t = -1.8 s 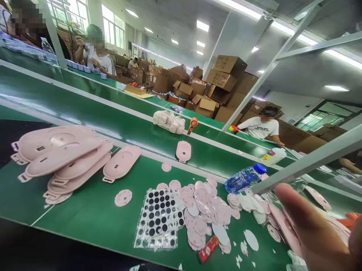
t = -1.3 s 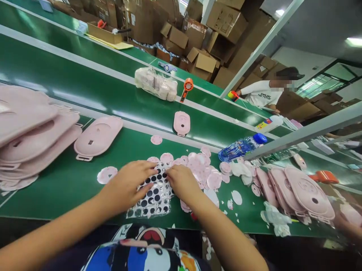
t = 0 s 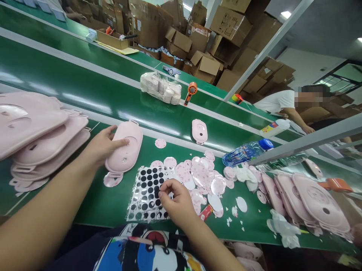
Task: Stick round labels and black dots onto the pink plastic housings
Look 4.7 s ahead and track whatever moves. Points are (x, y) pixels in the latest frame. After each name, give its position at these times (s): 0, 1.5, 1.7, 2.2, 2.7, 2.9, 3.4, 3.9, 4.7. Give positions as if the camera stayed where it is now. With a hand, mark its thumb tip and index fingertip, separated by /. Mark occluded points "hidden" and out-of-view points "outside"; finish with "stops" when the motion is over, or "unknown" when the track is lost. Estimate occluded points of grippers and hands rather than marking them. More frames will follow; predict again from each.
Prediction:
pink plastic housing: (124, 150) (121, 169) (128, 170) (133, 175) (141, 175) (141, 179) (140, 183) (142, 182) (138, 183)
round pink patterned label: hidden hidden hidden (180, 168) (145, 179) (142, 184) (148, 178) (144, 182) (140, 183)
black dot sticker: (160, 191) (140, 202) (137, 199) (135, 196) (148, 201) (142, 207) (140, 207) (144, 207) (140, 209)
left hand: (131, 139)/(124, 132) (131, 174)/(110, 147) (125, 183)/(121, 158) (130, 182)/(128, 163) (137, 183)/(135, 162) (137, 181)/(134, 165) (135, 181)/(133, 166) (137, 183)/(135, 166) (135, 180)/(132, 164)
right hand: (162, 195)/(161, 193) (139, 204)/(150, 176) (134, 201)/(142, 179) (175, 159)/(176, 160) (153, 182)/(157, 185) (153, 185)/(158, 189) (164, 179)/(164, 184) (159, 179)/(160, 179) (144, 188)/(162, 152)

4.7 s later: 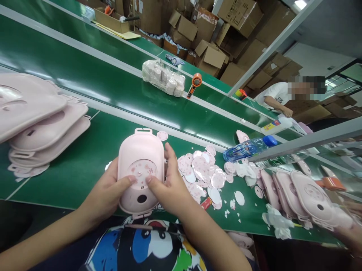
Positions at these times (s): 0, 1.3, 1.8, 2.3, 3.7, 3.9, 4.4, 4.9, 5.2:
pink plastic housing: (141, 173) (121, 132) stops
pink plastic housing: (25, 111) hidden hidden (139, 169) (133, 158) (127, 161) (128, 166) (128, 169) (126, 174)
round pink patterned label: (142, 173) (125, 129) stops
black dot sticker: (142, 199) (115, 140) stops
black dot sticker: hidden hidden hidden (161, 171) (141, 182) (132, 182) (132, 186) (132, 187) (132, 191)
right hand: (147, 178)/(165, 143) (158, 173)/(154, 175) (163, 176)/(154, 176) (162, 174)/(159, 175) (145, 178)/(152, 162) (169, 159)/(167, 155) (173, 154)/(168, 151) (176, 162)/(170, 160) (176, 162)/(173, 166)

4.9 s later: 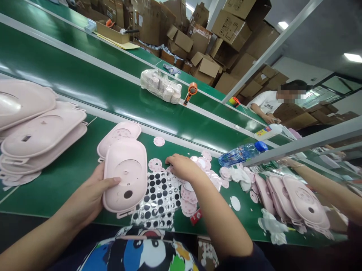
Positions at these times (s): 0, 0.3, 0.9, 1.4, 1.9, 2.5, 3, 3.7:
pink plastic housing: (125, 175) (124, 180) (124, 181) (116, 182) (107, 186) (116, 201) (138, 199) (139, 197)
round pink patterned label: (155, 165) (155, 165) (155, 165) (154, 166) (154, 155) (126, 191) (137, 197) (139, 199)
black dot sticker: (128, 194) (128, 198) (129, 197) (124, 197) (120, 201) (124, 221) (131, 222) (130, 223)
left hand: (124, 173)/(117, 155) (125, 176)/(118, 158) (125, 178)/(120, 162) (118, 177)/(113, 159) (112, 182)/(105, 161) (123, 185)/(122, 169) (130, 190)/(126, 171) (131, 187)/(130, 171)
right hand: (173, 168)/(167, 166) (173, 168)/(169, 172) (155, 164)/(153, 163) (159, 165)/(151, 164) (155, 160)/(153, 159) (128, 201)/(123, 190) (138, 203)/(163, 164) (135, 208)/(161, 163)

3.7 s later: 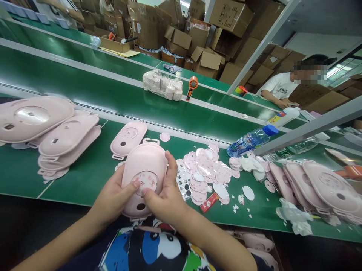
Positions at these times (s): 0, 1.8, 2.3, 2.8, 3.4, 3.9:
pink plastic housing: (144, 178) (112, 131) stops
pink plastic housing: (68, 134) (68, 134) (86, 140) (104, 146) (152, 168) (142, 161)
round pink patterned label: (145, 182) (111, 126) stops
black dot sticker: (141, 206) (101, 136) stops
black dot sticker: hidden hidden hidden hidden (169, 170) (154, 179)
left hand: (139, 175)/(139, 163) (107, 119)/(103, 114) unknown
right hand: (144, 192)/(164, 152) (168, 177)/(172, 158) (194, 162)/(188, 156) (173, 174)/(166, 174) (172, 173)/(171, 175) (160, 182)/(166, 179)

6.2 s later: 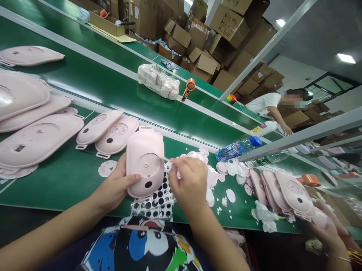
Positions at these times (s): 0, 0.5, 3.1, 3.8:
pink plastic housing: (145, 163) (147, 174) (151, 135) (151, 135)
pink plastic housing: (37, 140) (37, 140) (68, 137) (137, 174)
round pink patterned label: (169, 160) (150, 177) (146, 137) (146, 137)
round pink patterned label: hidden hidden (180, 164) (146, 177)
black dot sticker: (148, 184) (142, 199) (140, 148) hidden
left hand: (144, 171)/(138, 148) (147, 173)/(146, 159) (72, 143)/(70, 128) (139, 187)/(132, 150)
right hand: (173, 167)/(170, 164) (148, 182)/(148, 173) (183, 167)/(179, 161) (158, 179)/(156, 172)

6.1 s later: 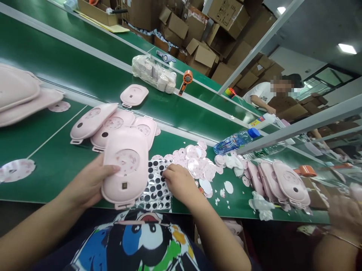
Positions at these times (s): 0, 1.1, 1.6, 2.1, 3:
pink plastic housing: (125, 166) (145, 164) (134, 159) (129, 158) (146, 148)
round pink patterned label: (127, 162) (149, 167) (141, 163) (138, 163) (150, 153)
black dot sticker: hidden (155, 188) (153, 182) (150, 181) (152, 174)
left hand: (127, 165)/(127, 148) (147, 168)/(139, 150) (142, 167)/(123, 141) (137, 167)/(118, 142) (141, 172)/(137, 146)
right hand: (168, 178)/(162, 179) (160, 189)/(162, 191) (157, 186)/(159, 187) (154, 185)/(155, 186) (153, 176)/(161, 156)

